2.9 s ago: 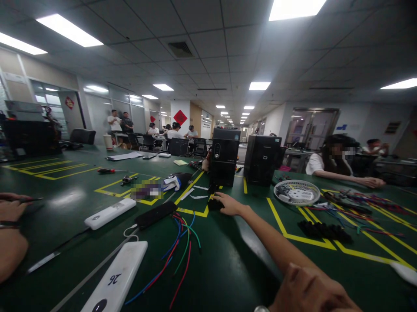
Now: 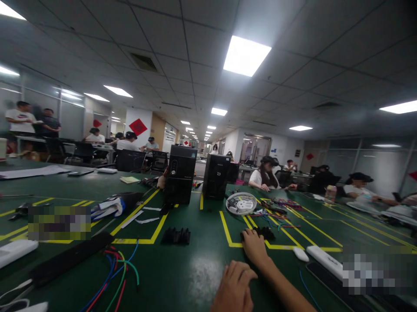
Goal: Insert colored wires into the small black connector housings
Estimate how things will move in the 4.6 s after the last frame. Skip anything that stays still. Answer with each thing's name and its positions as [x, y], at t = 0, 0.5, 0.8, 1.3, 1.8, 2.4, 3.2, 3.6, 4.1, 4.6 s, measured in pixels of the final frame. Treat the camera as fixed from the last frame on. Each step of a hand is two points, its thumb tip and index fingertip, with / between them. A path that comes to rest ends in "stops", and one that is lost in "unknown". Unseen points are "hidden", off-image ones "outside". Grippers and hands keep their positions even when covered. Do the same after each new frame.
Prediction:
black connector housing: [246, 235] [219, 269] [216, 267] [233, 286] [231, 279] [227, 268] [218, 258] [221, 260] stops
short blue wire: [307, 289] [307, 289] [307, 289] [293, 276] [246, 263] [235, 267] [226, 258] [228, 257] stops
left hand: [247, 289]/[257, 280] [208, 248]/[206, 243] [210, 251]/[205, 240] [232, 266]/[228, 257] [230, 265]/[228, 254] [226, 259]/[229, 256] [214, 247]/[217, 247] [217, 249]/[219, 248] [215, 251]/[215, 246] [215, 254]/[220, 244]
right hand: [244, 240]/[241, 234] [218, 280]/[213, 259] [252, 251]/[246, 246] [294, 273]/[288, 266] [251, 280]/[241, 253] [238, 269]/[231, 267] [225, 256]/[225, 264] [228, 256]/[228, 260] stops

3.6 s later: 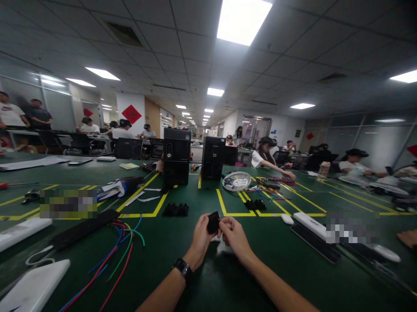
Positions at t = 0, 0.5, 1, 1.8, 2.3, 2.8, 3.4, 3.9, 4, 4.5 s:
black connector housing: [213, 223] [212, 224] [213, 225] [213, 225] [214, 227] [215, 226] [206, 230] stops
short blue wire: [220, 222] [220, 221] [222, 223] [220, 226] [219, 229] [220, 229] [216, 232] [213, 233] stops
right hand: [220, 221]/[221, 224] [220, 222]/[221, 225] [219, 223]/[221, 226] [219, 225]/[224, 230] [219, 228]/[225, 236] [219, 224]/[224, 234] [220, 231]/[217, 239] [212, 237]/[207, 241] [211, 237]/[206, 244] [216, 228]/[213, 240]

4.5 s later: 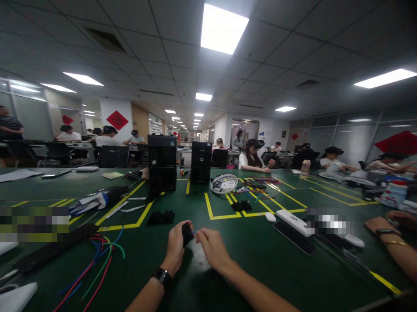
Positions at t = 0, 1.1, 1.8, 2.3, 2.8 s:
left hand: [186, 222]/[191, 222] [185, 222]/[190, 221] [187, 221]/[191, 222] [179, 220]/[183, 218] [185, 221]/[187, 221]
right hand: [198, 232]/[196, 245] [195, 238]/[193, 250] [196, 236]/[193, 249] [199, 236]/[197, 246] [196, 243]/[193, 228]

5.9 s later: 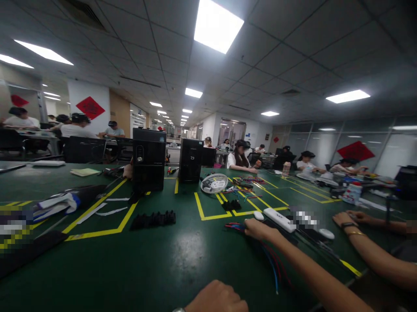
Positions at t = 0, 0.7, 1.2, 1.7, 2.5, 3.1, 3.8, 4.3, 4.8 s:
black connector housing: [227, 206] [224, 209] [193, 244] [193, 240] [192, 237] [178, 231] [183, 235] [184, 238] [187, 240]
red wire: hidden hidden hidden hidden [264, 220] [234, 245] [234, 248] [237, 251] [239, 251]
left hand: outside [218, 258]/[219, 267] [188, 231]/[191, 228] [190, 228]/[192, 224] [189, 225]/[194, 222] [175, 220]/[179, 220] [182, 227]/[189, 225] [183, 229]/[191, 228] [187, 233]/[195, 234]
right hand: [246, 229]/[247, 228] [218, 208]/[220, 203] [197, 246]/[193, 240] [238, 224]/[236, 223] [260, 179]/[255, 181] [191, 227]/[193, 238] [190, 231]/[195, 244] [190, 232]/[194, 247] [191, 235]/[198, 251]

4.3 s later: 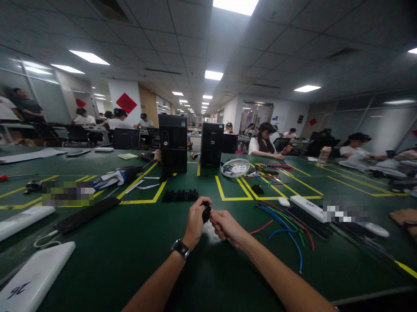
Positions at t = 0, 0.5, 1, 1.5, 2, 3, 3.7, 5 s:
black connector housing: [206, 212] [212, 214] [214, 213] [212, 212] [206, 211] [205, 215] [204, 195] [202, 190]
red wire: [258, 231] [262, 231] [262, 228] [255, 224] [246, 226] [247, 215] [240, 202] [234, 197]
left hand: [205, 205]/[212, 205] [209, 209]/[216, 211] [205, 201]/[209, 202] [203, 201]/[206, 198] [199, 200]/[201, 197] [201, 198]/[204, 199] [232, 237]/[236, 217] [237, 240]/[240, 219]
right hand: [211, 208]/[215, 222] [212, 211]/[219, 226] [211, 214]/[211, 223] [210, 215]/[208, 219] [207, 220]/[207, 223] [215, 209]/[216, 212] [209, 200]/[210, 195] [204, 198]/[205, 194]

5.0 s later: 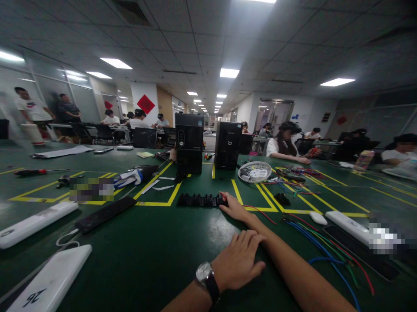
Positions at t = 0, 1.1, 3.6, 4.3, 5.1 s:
red wire: [259, 211] [115, 222] stops
left hand: [266, 268]/[268, 240] [265, 263]/[265, 236] outside outside outside
right hand: [221, 206]/[222, 201] [230, 193]/[228, 191] [235, 194]/[231, 189] [224, 204]/[222, 195] [222, 204]/[220, 193]

